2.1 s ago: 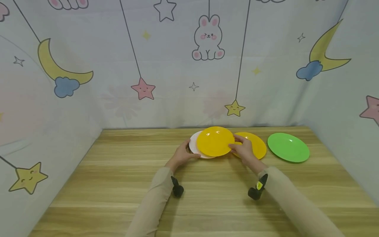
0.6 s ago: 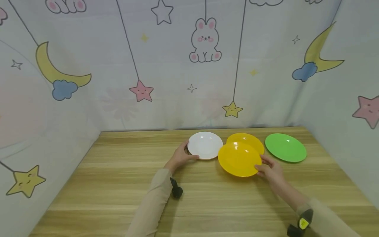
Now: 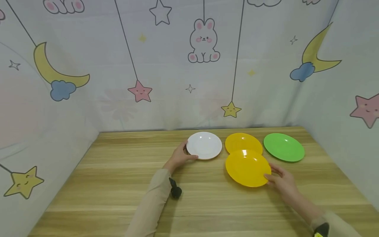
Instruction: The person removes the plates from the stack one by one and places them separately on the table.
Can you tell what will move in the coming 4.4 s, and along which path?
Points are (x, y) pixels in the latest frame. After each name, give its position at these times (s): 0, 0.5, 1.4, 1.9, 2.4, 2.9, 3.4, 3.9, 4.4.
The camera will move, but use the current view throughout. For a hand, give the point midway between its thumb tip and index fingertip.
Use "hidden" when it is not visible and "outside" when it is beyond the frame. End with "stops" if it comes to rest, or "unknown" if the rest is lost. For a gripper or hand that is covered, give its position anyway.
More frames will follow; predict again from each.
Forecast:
yellow plate: (248, 168) (255, 174) (259, 183) stops
right hand: (262, 168) (269, 174) (274, 185) (274, 184) (273, 184) (274, 185) (275, 178) (258, 160) (238, 148)

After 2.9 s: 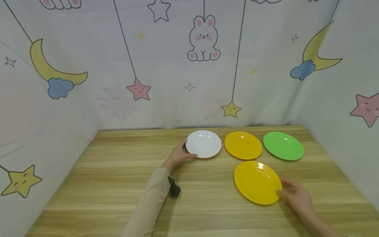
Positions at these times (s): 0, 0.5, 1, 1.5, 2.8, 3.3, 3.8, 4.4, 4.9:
right hand: (273, 184) (275, 177) (258, 159) (238, 147) (214, 141) (213, 144) stops

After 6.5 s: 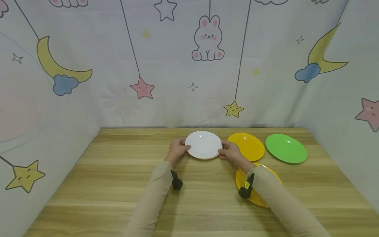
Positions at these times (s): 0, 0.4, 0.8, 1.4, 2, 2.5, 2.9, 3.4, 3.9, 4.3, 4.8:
white plate: (203, 145) (203, 145) (202, 144) (201, 145) (193, 142) (184, 141) (174, 141) (167, 143) (165, 146) stops
left hand: (186, 142) (186, 143) (185, 142) (183, 141) (175, 138) (166, 139) (156, 139) (150, 141) (148, 144) stops

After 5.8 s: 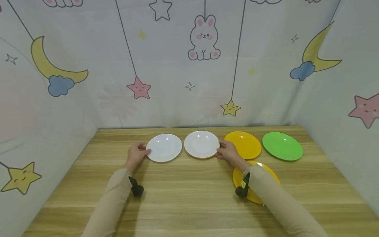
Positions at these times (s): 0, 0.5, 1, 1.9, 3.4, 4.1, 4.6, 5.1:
left hand: (145, 146) (145, 141) (162, 138) (181, 141) (186, 144) stops

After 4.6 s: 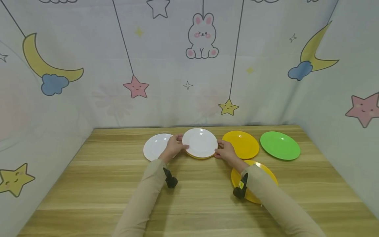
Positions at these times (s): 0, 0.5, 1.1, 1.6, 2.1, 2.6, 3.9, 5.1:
white plate: (200, 143) (199, 143) (195, 142) (188, 139) (180, 140) (170, 140) (147, 143) (124, 145)
left hand: (184, 141) (183, 141) (179, 139) (171, 137) (164, 138) (153, 139) (129, 143) (106, 148)

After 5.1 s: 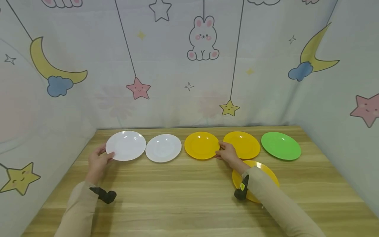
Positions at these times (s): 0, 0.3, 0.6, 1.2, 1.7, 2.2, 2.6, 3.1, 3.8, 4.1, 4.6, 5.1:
left hand: (109, 148) (108, 150) (109, 152) (109, 155) (109, 158) (107, 155) (108, 154) (107, 153) (107, 155) stops

